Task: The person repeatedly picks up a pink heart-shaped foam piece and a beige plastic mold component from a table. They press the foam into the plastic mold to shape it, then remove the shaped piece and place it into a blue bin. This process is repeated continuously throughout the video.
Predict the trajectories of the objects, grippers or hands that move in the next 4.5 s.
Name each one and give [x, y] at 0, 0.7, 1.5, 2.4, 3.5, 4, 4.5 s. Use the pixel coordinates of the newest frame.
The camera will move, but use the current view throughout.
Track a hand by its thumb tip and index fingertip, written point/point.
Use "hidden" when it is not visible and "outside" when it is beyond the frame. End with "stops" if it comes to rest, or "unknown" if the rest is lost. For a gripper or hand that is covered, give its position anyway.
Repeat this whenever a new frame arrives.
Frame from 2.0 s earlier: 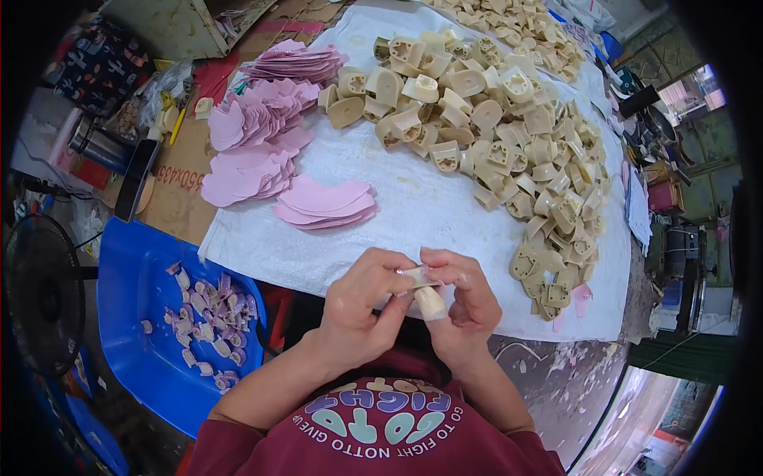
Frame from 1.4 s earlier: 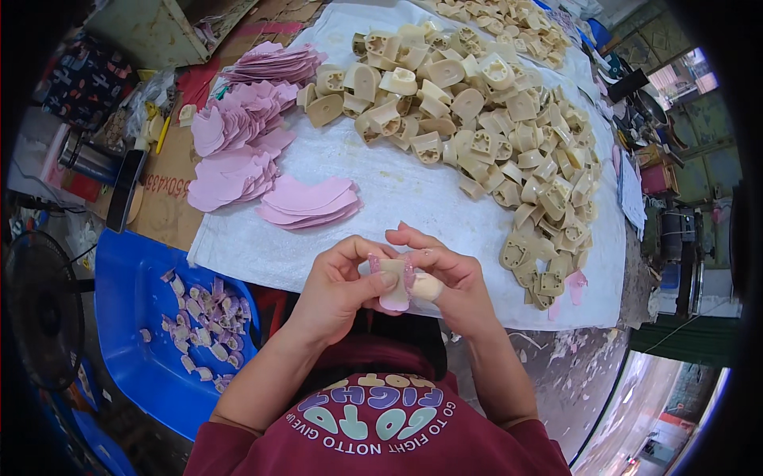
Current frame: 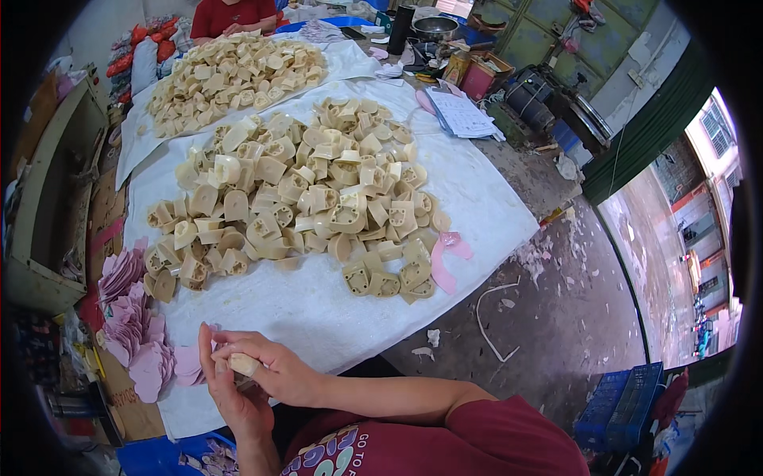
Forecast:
beige plastic heel with pink glitter cover: [236, 371] [236, 365] [264, 373] [258, 373] [244, 349] stops
left hand: [214, 364]/[208, 327] [217, 373]/[209, 330] [265, 387]/[243, 349] [269, 381]/[245, 364] [261, 348]/[239, 350] [264, 351]/[244, 351] [258, 364]/[230, 340]
right hand: [237, 364]/[216, 344] [245, 379]/[223, 349] [261, 353]/[252, 352] [261, 359]/[248, 357] [250, 332]/[233, 328] [259, 344]/[235, 324] [259, 346]/[260, 365]

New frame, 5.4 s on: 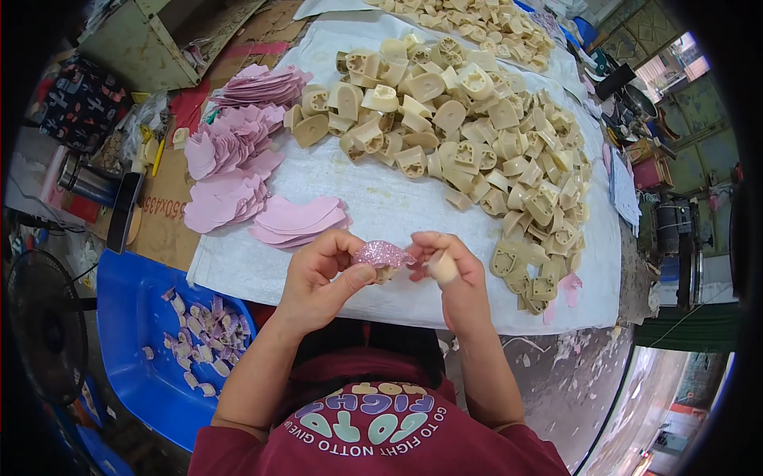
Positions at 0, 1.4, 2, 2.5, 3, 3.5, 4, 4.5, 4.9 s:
curved pink foam piece: [298, 217] [286, 217] [340, 187] [297, 224] [393, 156] [422, 215] [387, 195] [386, 203] [361, 237]
beige plastic heel mold: hidden hidden hidden hidden hidden [441, 220] [425, 226] [407, 261] [383, 280]
left hand: [372, 271]/[372, 256] [215, 333]/[193, 311] [315, 270]/[298, 236] [282, 221]/[297, 204] [393, 157]/[396, 147] [433, 202]/[437, 179] [404, 183]/[408, 167] [379, 199]/[388, 182] [343, 226]/[360, 215]
right hand: [417, 256]/[403, 252] [317, 224]/[315, 204] [374, 210]/[371, 194] [361, 147]/[374, 124] [436, 227]/[449, 193] [437, 232]/[442, 205] [437, 232]/[427, 219] [415, 277]/[422, 235] [390, 294]/[395, 262]

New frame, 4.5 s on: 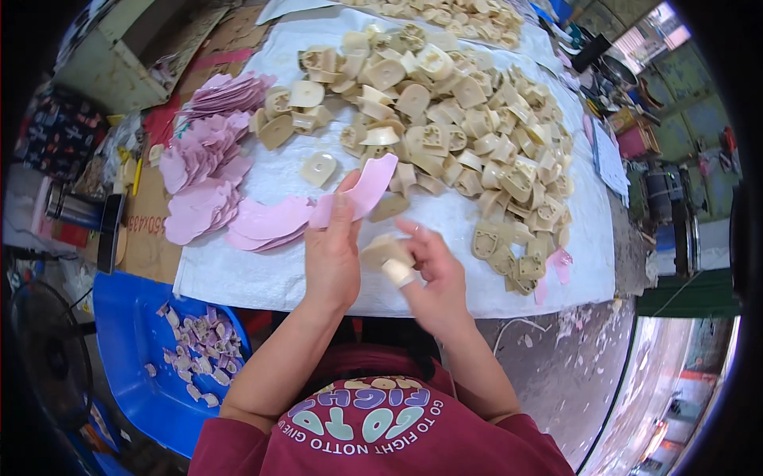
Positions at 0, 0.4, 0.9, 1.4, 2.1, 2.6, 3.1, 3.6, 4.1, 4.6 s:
curved pink foam piece: [358, 195] [333, 232] [328, 253] [340, 250] [357, 264] [340, 279] [336, 260] [349, 297] [342, 304] [353, 273]
beige plastic heel mold: [384, 252] [356, 273] [357, 288] [365, 269] [367, 266] [358, 275] [355, 267] [362, 272] [353, 283] [330, 291]
left hand: [347, 192]/[358, 175] [313, 223]/[331, 210] [307, 247]/[348, 232] [331, 253]/[351, 242] [350, 260]/[358, 268] [348, 249]/[356, 230] [334, 268]/[339, 258] [340, 264]/[353, 265] [340, 270]/[342, 270] [327, 307]/[319, 296]
right hand: [393, 268]/[396, 224] [366, 287]/[366, 254] [372, 297]/[373, 274] [381, 282]/[382, 261] [380, 279]/[380, 264] [359, 286]/[364, 270] [358, 282]/[364, 266] [363, 288]/[367, 275] [355, 294]/[358, 285] [375, 288]/[404, 211]

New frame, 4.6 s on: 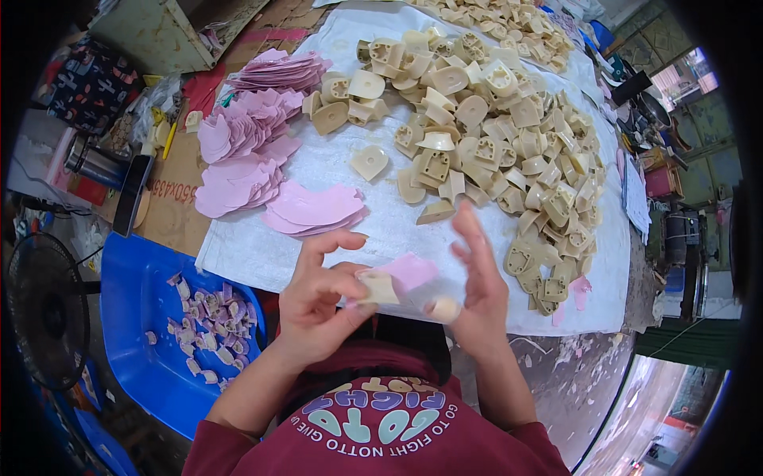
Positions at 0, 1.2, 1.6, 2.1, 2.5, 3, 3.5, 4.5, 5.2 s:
curved pink foam piece: [403, 274] hidden [397, 285] [383, 262] [385, 277] [389, 272] [392, 262] [392, 285] [400, 267]
beige plastic heel mold: [377, 288] [399, 279] [399, 272] [393, 264] [389, 257] [384, 261] [411, 266] [398, 278] [403, 256]
left hand: [369, 303]/[366, 292] [401, 275]/[403, 271] [398, 273]/[391, 264] [386, 266]/[391, 244] [360, 233]/[390, 210] [377, 228]/[381, 195] [388, 272]/[380, 196] [378, 293]/[399, 246] [406, 273]/[393, 241]
right hand: [423, 291]/[459, 219] [402, 281]/[412, 269] [417, 275]/[415, 262] [411, 273]/[413, 261] [412, 257]/[414, 212] [391, 258]/[377, 229] [399, 283]/[393, 225] [406, 269]/[399, 259] [424, 239]/[410, 226]

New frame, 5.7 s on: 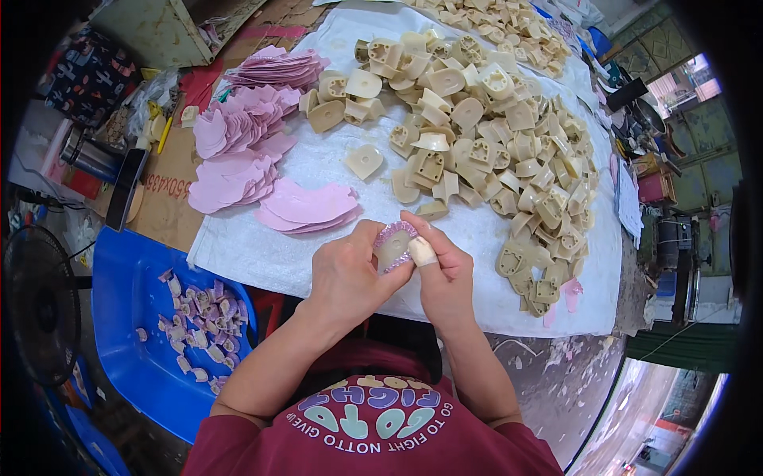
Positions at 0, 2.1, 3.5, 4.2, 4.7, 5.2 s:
curved pink foam piece: [308, 203] [304, 194] [371, 238] [377, 153] [379, 162] [433, 146]
beige plastic heel mold: hidden hidden hidden [423, 186] [420, 215] [419, 225]
left hand: [401, 265]/[383, 238] [303, 257]/[294, 228] [351, 231]/[365, 221] [346, 168]/[386, 164] [360, 171]/[387, 173] [432, 147]/[436, 168]
right hand: [415, 245]/[407, 216] [338, 206]/[334, 201] [542, 277]/[561, 259] [419, 206]/[425, 171] [412, 233]/[417, 178] [411, 246]/[436, 187]

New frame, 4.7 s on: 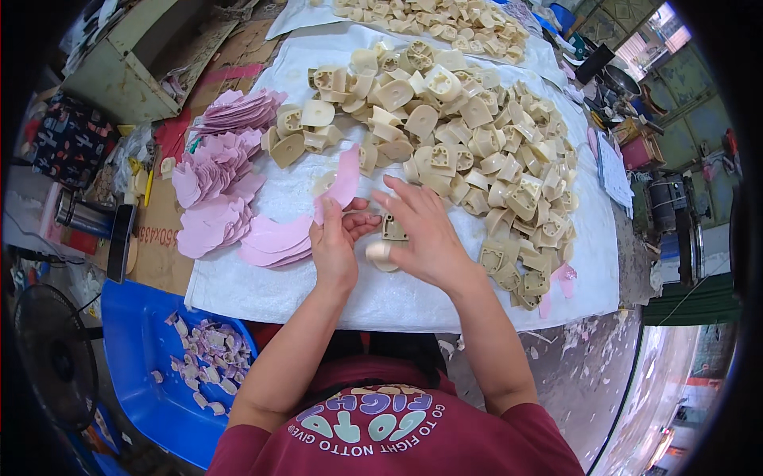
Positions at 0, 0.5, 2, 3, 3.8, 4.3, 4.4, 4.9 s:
curved pink foam piece: [342, 184] [391, 159] [344, 175] [346, 212] [378, 139] [358, 165] [362, 167] [352, 168]
beige plastic heel mold: [395, 227] [394, 238] [379, 224] [393, 245] [400, 228] [365, 231] [361, 235] [362, 228]
beige plastic heel mold: hidden hidden [468, 215] [433, 244] hidden hidden hidden [426, 250]
left hand: [325, 197]/[354, 193] [390, 160]/[400, 180] [339, 175]/[364, 181] [327, 207]/[333, 182] [359, 142]/[374, 146] [332, 174]/[374, 201] [331, 179]/[368, 205] [335, 180]/[362, 212]
right hand: [388, 247]/[382, 193] [388, 260]/[398, 200] [449, 235]/[476, 202] [430, 260]/[442, 227] [403, 249]/[412, 207] [368, 259]/[386, 213] [368, 260]/[371, 218] [374, 268]/[362, 234]

